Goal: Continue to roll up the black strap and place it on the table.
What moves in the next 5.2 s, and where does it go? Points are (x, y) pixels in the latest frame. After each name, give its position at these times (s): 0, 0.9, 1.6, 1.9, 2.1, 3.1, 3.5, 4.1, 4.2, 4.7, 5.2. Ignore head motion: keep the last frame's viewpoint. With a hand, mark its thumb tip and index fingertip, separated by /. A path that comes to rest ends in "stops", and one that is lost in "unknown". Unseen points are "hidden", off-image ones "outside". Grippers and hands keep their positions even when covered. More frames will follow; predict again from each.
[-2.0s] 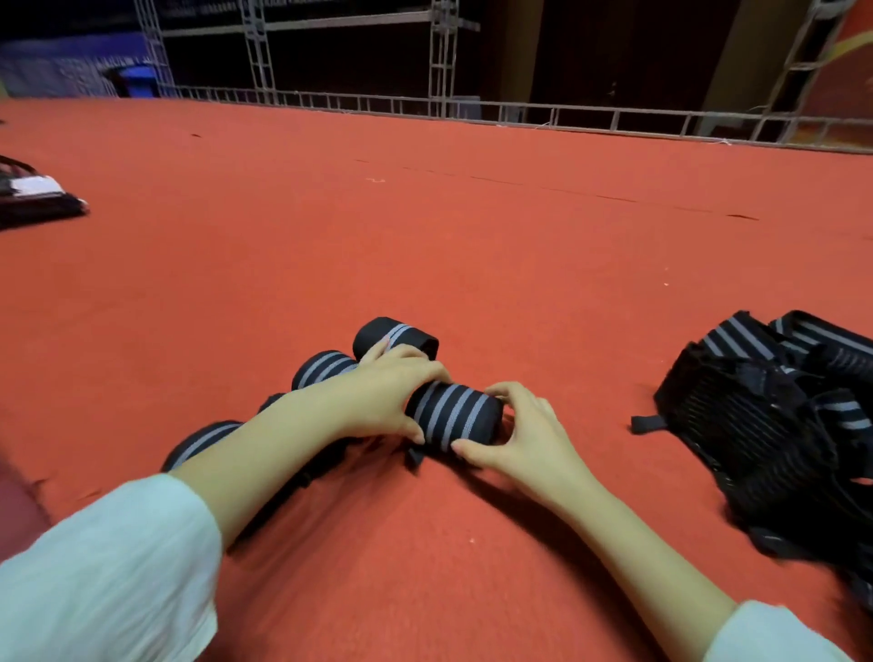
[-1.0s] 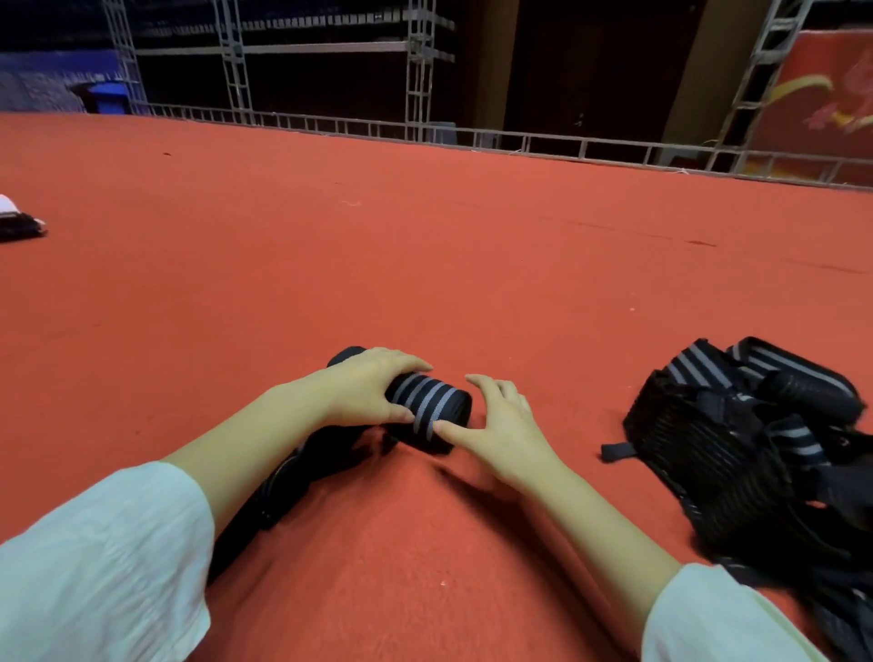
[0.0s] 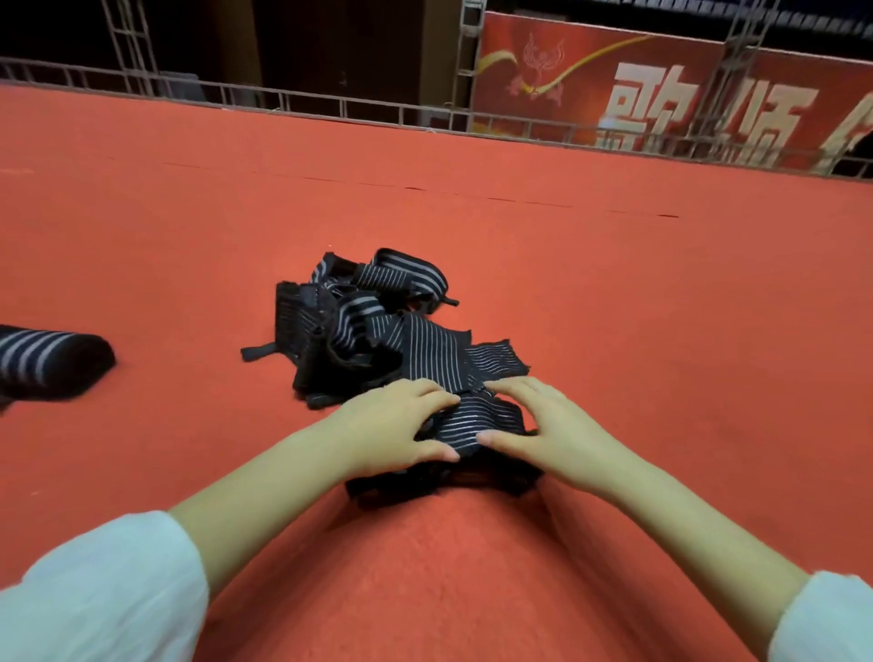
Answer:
black strap with thin stripes: (477, 430) (590, 417) (557, 496) (540, 511) (546, 526) (523, 419) (478, 428) hidden outside (196, 557) (196, 551)
left hand: (462, 449)/(463, 389) (489, 437)/(467, 386) (534, 569)/(517, 491) (542, 540)/(530, 490) (520, 525)/(531, 484) (422, 325)/(418, 355) (426, 210)/(429, 249) unknown
right hand: (474, 435)/(477, 379) (604, 394)/(594, 395) (582, 465)/(567, 421) (521, 497)/(498, 454) (517, 511)/(507, 473) (559, 431)/(585, 424) (505, 271)/(490, 259) unknown

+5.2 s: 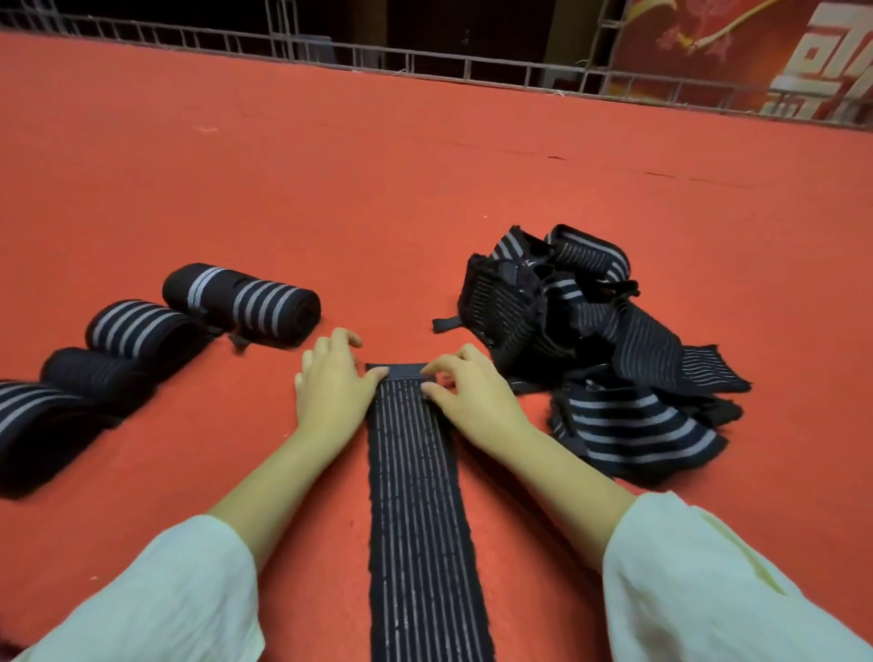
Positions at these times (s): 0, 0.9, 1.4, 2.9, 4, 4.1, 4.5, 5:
black strap with thin stripes: (420, 519) (423, 427) stops
black strap with thin stripes: (647, 348) (643, 343) (701, 364) (727, 379) (749, 321) (770, 311) outside outside
left hand: (383, 364)/(360, 346) (642, 334)/(599, 274) (702, 374)/(700, 366) (768, 365)/(737, 339) (815, 272)/(810, 179) (872, 223)/(860, 173) outside unknown
right hand: (423, 380)/(422, 369) (666, 343)/(675, 322) (761, 359)/(733, 346) (734, 357)/(720, 354) (818, 249)/(839, 240) outside outside unknown

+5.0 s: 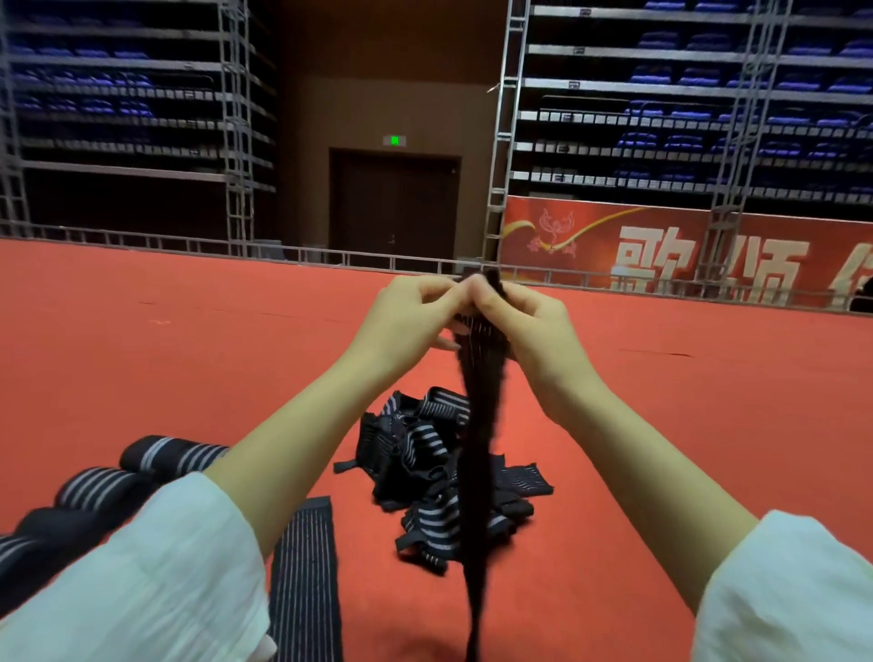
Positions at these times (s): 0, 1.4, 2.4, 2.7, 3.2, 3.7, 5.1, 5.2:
black strap with thin stripes: (477, 450) (313, 601) (313, 569) (307, 564) (312, 559) (309, 554) (308, 550) (302, 548)
left hand: (472, 279)/(480, 304) (293, 498)/(283, 509) (301, 487)/(294, 476) (302, 489)/(301, 488) (296, 482)/(300, 478) (303, 479)/(309, 478) (297, 475)/(302, 479) (298, 479)/(301, 479)
right hand: (470, 288)/(456, 297) (318, 503)/(331, 510) (318, 483)/(320, 469) (303, 492)/(301, 492) (317, 477)/(311, 476) (317, 483)/(310, 476) (313, 484)/(311, 477) (308, 480)/(307, 476)

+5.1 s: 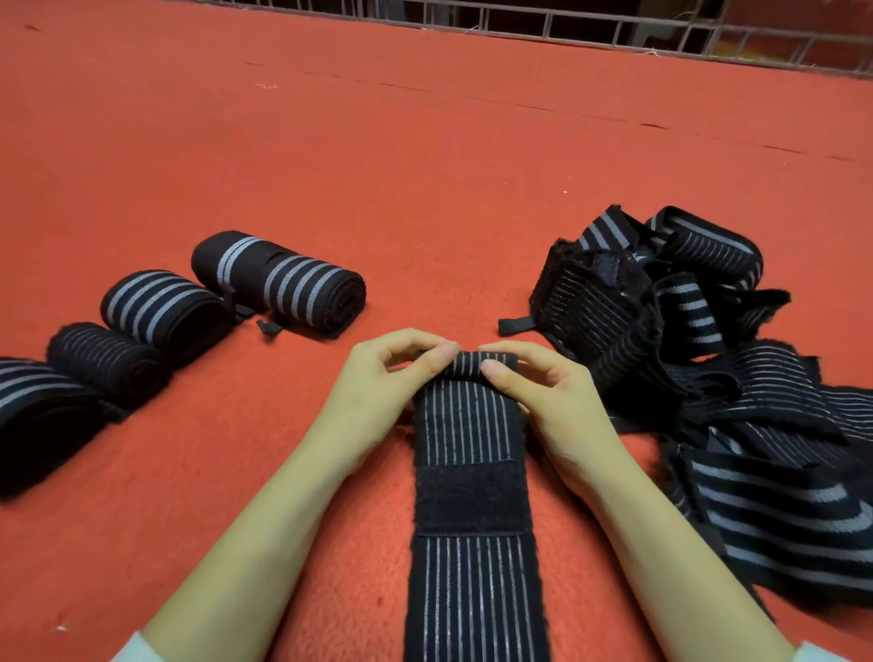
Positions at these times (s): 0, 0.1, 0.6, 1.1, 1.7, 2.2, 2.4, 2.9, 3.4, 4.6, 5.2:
black strap with thin stripes: (471, 485) (462, 481) (473, 470) (474, 459) (480, 453) (485, 454) (489, 454) (485, 448) (495, 440) (490, 395) (482, 378)
left hand: (452, 348)/(460, 353) (454, 353)/(458, 353) (461, 359)/(468, 341) (461, 349)/(468, 344) (458, 351)/(466, 346) (457, 345)/(471, 346) (458, 361)/(468, 340) (460, 367)/(465, 342) (468, 361)/(477, 333) (464, 367)/(469, 323) (456, 344)/(453, 309)
right hand: (481, 367)/(475, 353) (475, 362)/(470, 352) (493, 347)/(476, 336) (484, 368)/(480, 349) (487, 359)/(481, 340) (490, 357)/(482, 343) (490, 340)/(471, 349) (500, 346)/(478, 323) (504, 343)/(486, 327) (513, 340)/(496, 320) (499, 350)/(497, 314)

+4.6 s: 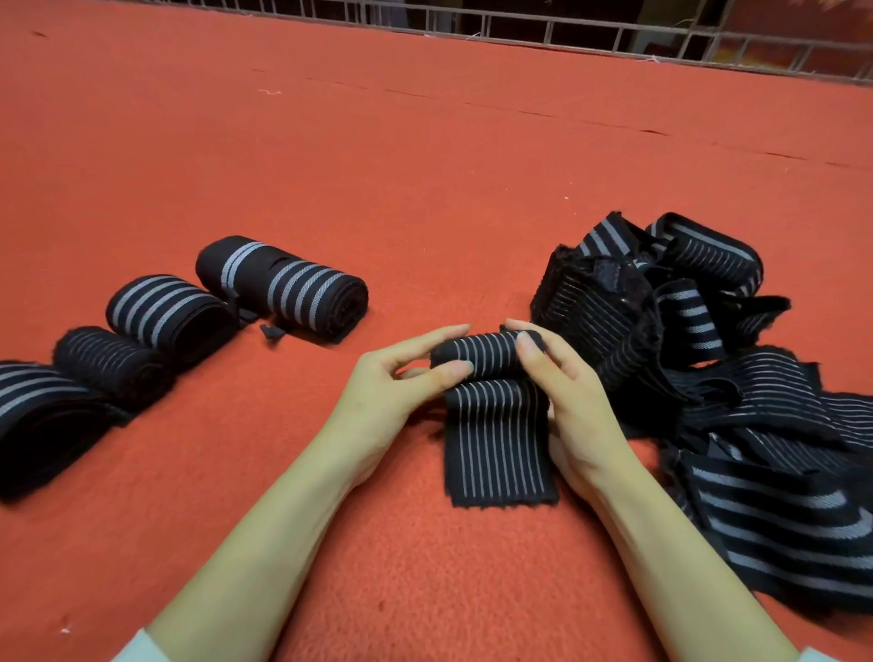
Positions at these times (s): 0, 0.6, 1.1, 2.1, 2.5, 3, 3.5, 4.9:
black strap with thin stripes: (491, 399) (483, 382) (477, 376) (317, 410) (243, 405) (255, 338) (242, 336) hidden
black strap with thin stripes: (788, 399) (788, 399) (788, 399) (788, 399) (788, 399) (788, 399) (788, 399) (850, 428)
left hand: (465, 371)/(470, 327) (457, 348)/(455, 313) (443, 339)/(461, 333) (306, 410)/(315, 358) (238, 397)/(262, 333) (244, 335)/(260, 292) (244, 333)/(260, 269) (823, 443)/(802, 365)
right hand: (514, 344)/(497, 324) (500, 354)/(498, 319) (495, 353)/(497, 326) (354, 440)/(364, 384) (280, 424)/(297, 379) (284, 358)/(307, 321) (295, 356)/(320, 311) outside/(868, 398)

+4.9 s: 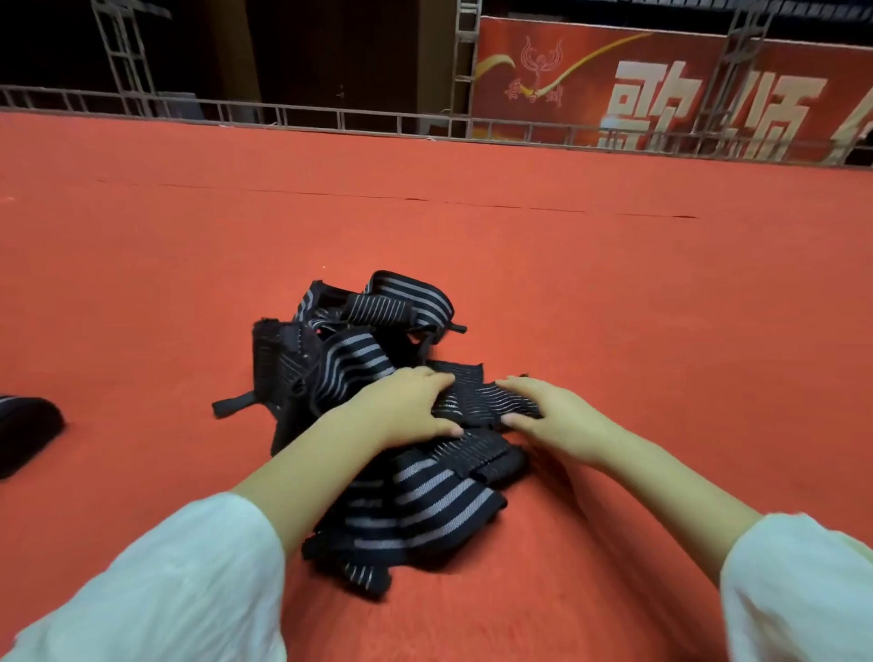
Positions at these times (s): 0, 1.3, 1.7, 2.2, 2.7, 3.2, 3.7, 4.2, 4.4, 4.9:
black strap with thin stripes: (484, 407) (379, 413) (485, 429) (561, 428) (540, 445) (510, 433) (529, 428) (593, 453) (733, 366) hidden
loose black wrap with wide grey stripes: (355, 363) (334, 372) (319, 369) (307, 366) (303, 390) stops
left hand: (461, 424)/(453, 369) (316, 381)/(314, 378) (272, 352)/(268, 365) (252, 376)/(226, 347) (467, 393)/(484, 361) (446, 352)/(417, 320) (489, 316)/(488, 336) (643, 35)/(662, 161) outside unknown
right hand: (502, 416)/(490, 382) (367, 418)/(370, 415) (452, 389)/(451, 396) (548, 391)/(542, 396) (514, 399)/(506, 406) (509, 377)/(485, 355) (519, 353)/(510, 344) (615, 147)/(609, 69) outside unknown

